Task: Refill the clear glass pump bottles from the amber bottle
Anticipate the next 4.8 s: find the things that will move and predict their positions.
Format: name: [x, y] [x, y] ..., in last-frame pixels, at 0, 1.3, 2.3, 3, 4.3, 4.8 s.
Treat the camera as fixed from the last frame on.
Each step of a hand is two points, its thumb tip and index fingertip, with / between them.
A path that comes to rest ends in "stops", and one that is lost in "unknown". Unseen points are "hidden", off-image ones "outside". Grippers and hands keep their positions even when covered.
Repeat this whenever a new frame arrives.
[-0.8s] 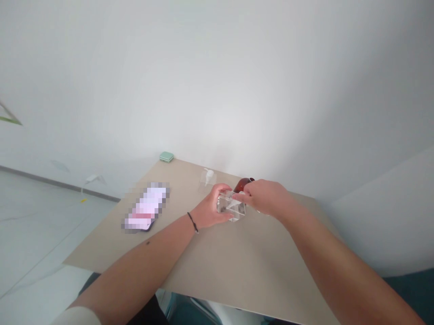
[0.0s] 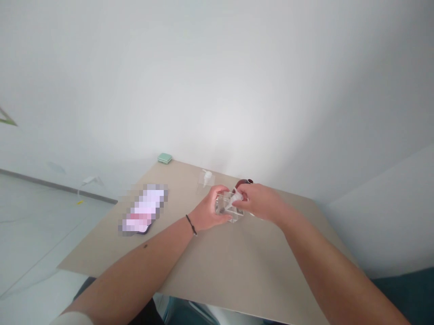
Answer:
clear square glass bottle: [227, 205] [227, 206] [227, 203] [223, 183] [222, 188] [222, 188]
white pump head: [237, 197] [237, 197] [235, 192] hidden [225, 180] [225, 180]
left hand: [231, 218]/[227, 190] [232, 218]/[227, 190] [234, 212]/[226, 186] [206, 191]/[197, 173] [206, 192]/[198, 173] [209, 190]/[199, 169]
right hand: [235, 202]/[241, 201] [235, 200]/[240, 201] [232, 195]/[238, 196] [227, 172]/[231, 170] [273, 202]/[270, 198] [267, 207]/[267, 199]

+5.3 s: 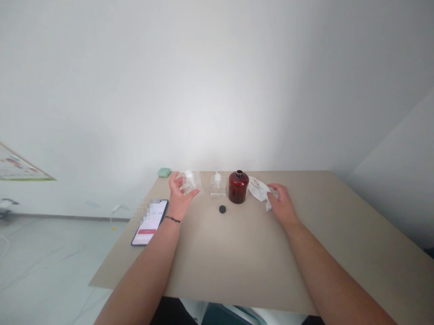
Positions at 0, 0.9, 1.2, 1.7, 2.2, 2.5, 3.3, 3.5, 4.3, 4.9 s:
clear square glass bottle: [189, 185] [234, 215] [235, 218] stops
white pump head: [188, 175] [246, 208] [243, 210] [242, 210] [245, 210] [247, 213] [248, 216] stops
left hand: [197, 188]/[178, 173] [244, 231]/[228, 199] [241, 235]/[225, 199] [242, 236]/[227, 198] [243, 235]/[228, 199] [244, 234]/[231, 201] [245, 238]/[234, 204] stops
right hand: [269, 193]/[267, 187] [237, 213]/[245, 210] [237, 215]/[237, 206] [241, 215]/[236, 208] [244, 214]/[246, 201] [238, 213]/[242, 202] [244, 220]/[236, 207] [240, 218]/[242, 198] [247, 220]/[238, 206] [241, 224]/[235, 207]

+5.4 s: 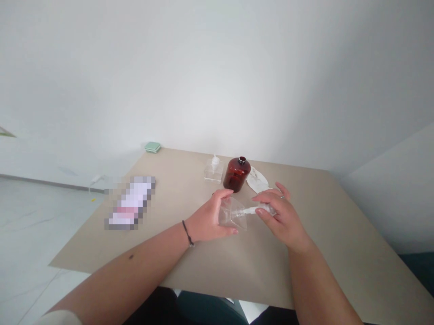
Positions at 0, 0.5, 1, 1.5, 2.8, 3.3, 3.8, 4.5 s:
white pump head: [262, 209] [265, 211] [265, 211] [266, 208] [266, 177] hidden hidden hidden
left hand: [237, 232]/[232, 192] [236, 232]/[233, 192] [232, 228]/[236, 195] [231, 228]/[234, 197] [232, 227]/[234, 197] [231, 227]/[233, 199] [225, 228]/[225, 199] [226, 229]/[224, 190]
right hand: [257, 208]/[253, 202] [261, 211]/[259, 209] [257, 211]/[261, 208] [262, 207]/[265, 205] [266, 179]/[265, 175] [249, 183]/[252, 182] [277, 187]/[275, 181] [237, 182]/[251, 164]

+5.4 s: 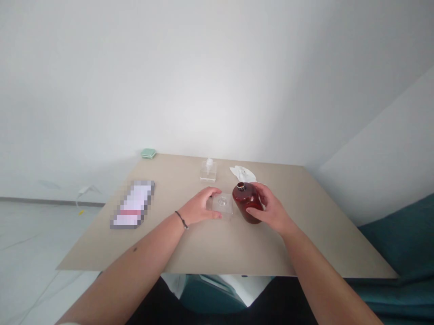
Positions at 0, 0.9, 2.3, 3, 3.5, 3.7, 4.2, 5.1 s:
amber bottle: [248, 202] [245, 200] [243, 197] stops
right hand: [246, 208]/[249, 185] [248, 209]/[238, 188] [248, 206]/[234, 186] stops

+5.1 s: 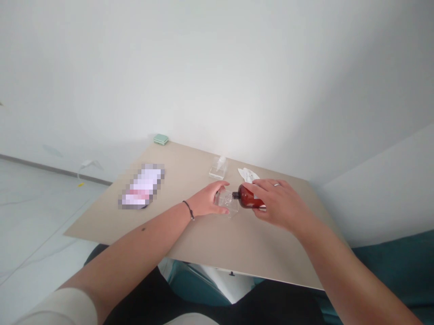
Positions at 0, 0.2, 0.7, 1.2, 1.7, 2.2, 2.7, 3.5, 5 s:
left hand: [229, 213]/[229, 184] [229, 214]/[229, 184] [229, 213]/[229, 184] [229, 214]/[229, 184] [229, 213]/[228, 190] [229, 213]/[225, 193] stops

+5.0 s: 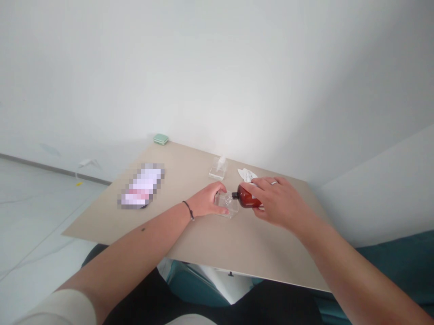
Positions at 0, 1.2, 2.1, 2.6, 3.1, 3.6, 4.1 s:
right hand: [258, 203]/[243, 188] [256, 200]/[242, 187] [255, 195]/[243, 189] [251, 192]/[243, 190] [250, 192]/[243, 191] [256, 200]/[242, 189] [254, 206]/[245, 188]

